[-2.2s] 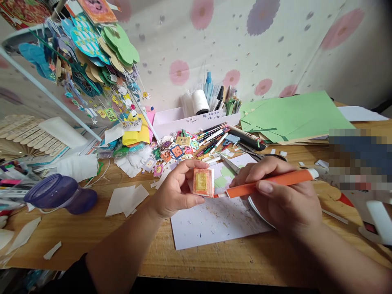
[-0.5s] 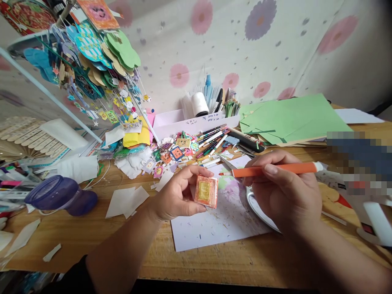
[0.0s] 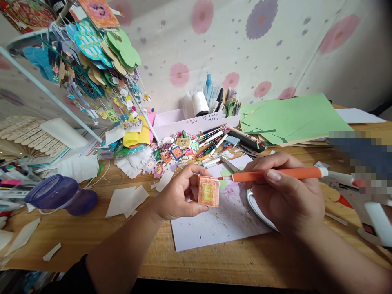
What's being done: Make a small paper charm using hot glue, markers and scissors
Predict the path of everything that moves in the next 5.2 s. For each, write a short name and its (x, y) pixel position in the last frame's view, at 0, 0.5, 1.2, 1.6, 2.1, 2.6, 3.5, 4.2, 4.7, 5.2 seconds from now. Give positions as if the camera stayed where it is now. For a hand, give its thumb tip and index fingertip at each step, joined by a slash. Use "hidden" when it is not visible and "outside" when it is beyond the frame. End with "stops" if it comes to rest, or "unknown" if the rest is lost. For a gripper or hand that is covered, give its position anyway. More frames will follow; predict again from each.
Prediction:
small orange square paper charm: (208, 192) (208, 192) (209, 193) (208, 193) (208, 192) (205, 190) (202, 188) (195, 196) stops
orange marker: (277, 175) (274, 173) (270, 175) (275, 174) (280, 176) (278, 179) (280, 167) (254, 172) (242, 177) (233, 178)
left hand: (210, 212)/(208, 180) (209, 212)/(207, 179) (208, 215)/(208, 180) (208, 213)/(207, 178) (209, 213)/(207, 179) (206, 213)/(205, 177) (201, 202)/(204, 181) (204, 182)/(204, 176) (207, 185)/(201, 179) (204, 181)/(198, 179)
right hand: (264, 172)/(266, 173) (258, 170)/(263, 173) (256, 171)/(259, 174) (260, 170)/(264, 173) (262, 173)/(263, 174) (260, 174)/(263, 177) (263, 164)/(267, 169) (239, 173)/(242, 171) (228, 178)/(229, 178) (221, 179)/(223, 177)

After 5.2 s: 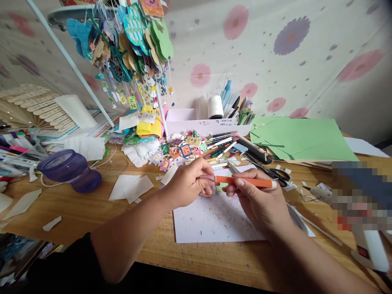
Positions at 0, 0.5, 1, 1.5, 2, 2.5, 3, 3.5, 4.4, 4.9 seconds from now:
orange marker: (243, 182) (242, 183) (197, 161) (200, 165) stops
white marker with blue tip: hidden hidden hidden (216, 165) (216, 165) (216, 165) (216, 165) (206, 168) (224, 162) (233, 179)
left hand: (217, 180)/(210, 176) (220, 183)/(213, 176) (188, 163)/(190, 162) (201, 186)/(216, 189) (199, 196)/(198, 188) (199, 167)/(194, 176) (191, 160)/(196, 161) (188, 158)/(189, 159) (202, 168)/(200, 164) (212, 179)/(212, 187)
right hand: (236, 180)/(238, 179) (233, 185)/(236, 184) (232, 173)/(234, 170) (230, 176)/(230, 176) (226, 178)/(226, 181) (229, 187)/(223, 188) (254, 158)/(249, 156) (214, 160)/(211, 156) (227, 165)/(222, 166) (214, 173)/(215, 176)

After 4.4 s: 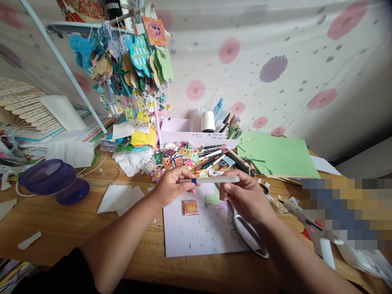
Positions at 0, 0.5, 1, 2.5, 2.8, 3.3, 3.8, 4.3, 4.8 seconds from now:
white marker with blue tip: (214, 180) (221, 195) (226, 196) (212, 202) (212, 201) (220, 199) (215, 200) (224, 197) (216, 202)
left hand: (195, 185)/(193, 180) (203, 194)/(202, 201) (207, 198)/(203, 200) (188, 212)/(191, 204) stops
right hand: (217, 184)/(213, 183) (206, 189)/(206, 191) (210, 189)/(211, 195) (194, 199)/(203, 205) (194, 199)/(202, 205) (200, 196)/(207, 202) (197, 198)/(204, 204) (204, 193)/(211, 200) (197, 199)/(204, 206)

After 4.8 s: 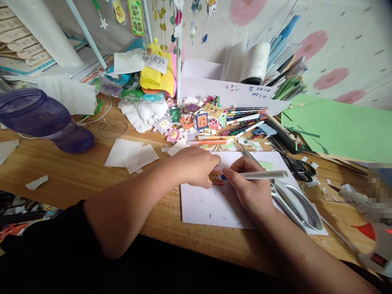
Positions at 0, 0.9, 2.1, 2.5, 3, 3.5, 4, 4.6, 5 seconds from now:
white marker with blue tip: (254, 175) (274, 172) (276, 162) (275, 163) (278, 159) hidden hidden hidden hidden
left hand: (209, 181)/(209, 173) (212, 184)/(210, 172) (234, 159)/(229, 155) (235, 159)/(228, 155) (231, 160)/(229, 147) (306, 270)/(285, 268) outside outside outside
right hand: (224, 167)/(233, 177) (239, 161)/(249, 171) (271, 154)/(271, 161) (273, 156)/(271, 161) (282, 153)/(273, 156) (276, 176)/(263, 162) outside outside outside/(282, 284)

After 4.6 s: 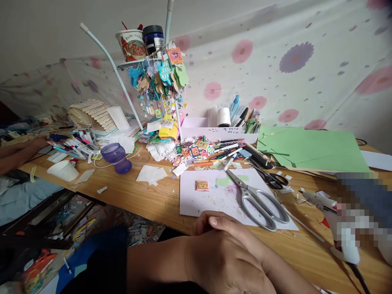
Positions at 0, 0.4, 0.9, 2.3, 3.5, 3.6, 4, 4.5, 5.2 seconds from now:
white paper piece: (149, 173) (149, 173) (149, 173) (148, 153) (215, 165) (217, 167) (214, 171) (214, 175) (214, 172)
left hand: outside outside/(240, 288) (154, 174)/(158, 171) (143, 152)/(142, 145) (210, 163)/(205, 156) (211, 165)/(207, 158) (209, 160)/(203, 166) (212, 165)/(209, 167) (215, 176)/(215, 168)
right hand: (209, 219)/(208, 233) (205, 210)/(217, 218) (220, 167)/(224, 174) (210, 178)/(214, 181) (218, 169)/(216, 168) (222, 167)/(219, 169) (219, 169)/(221, 175) (222, 166)/(223, 172) (222, 166)/(225, 171)

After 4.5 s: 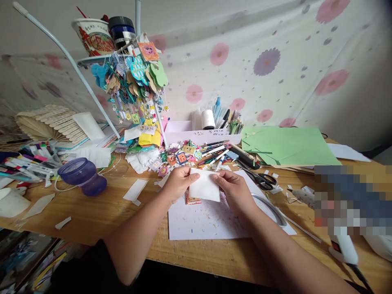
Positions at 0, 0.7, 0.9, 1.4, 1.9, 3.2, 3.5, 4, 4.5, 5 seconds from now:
white paper piece: (205, 185) (205, 181) (201, 189) (192, 168) (185, 166) (185, 168) (185, 168) (187, 170) (193, 174) (194, 176)
large silver scissors: (261, 203) (261, 203) (261, 203) (239, 195) (246, 206) (223, 211) (225, 211) (227, 217) (225, 213) (225, 215)
left hand: (202, 174)/(199, 176) (206, 187)/(205, 176) (203, 190)/(203, 182) (196, 170)/(193, 164) (189, 165)/(187, 158) (189, 167)/(188, 158) (189, 168)/(188, 159) (192, 170)/(192, 163) (196, 175)/(198, 163) (197, 176)/(199, 165)
right hand: (213, 174)/(214, 180) (213, 174)/(216, 179) (211, 177)/(213, 181) (254, 208)/(248, 192) (237, 223)/(233, 221) (223, 226)/(226, 225) (224, 227)/(227, 226) (230, 235)/(225, 213) (230, 236)/(224, 210) (226, 230)/(222, 215)

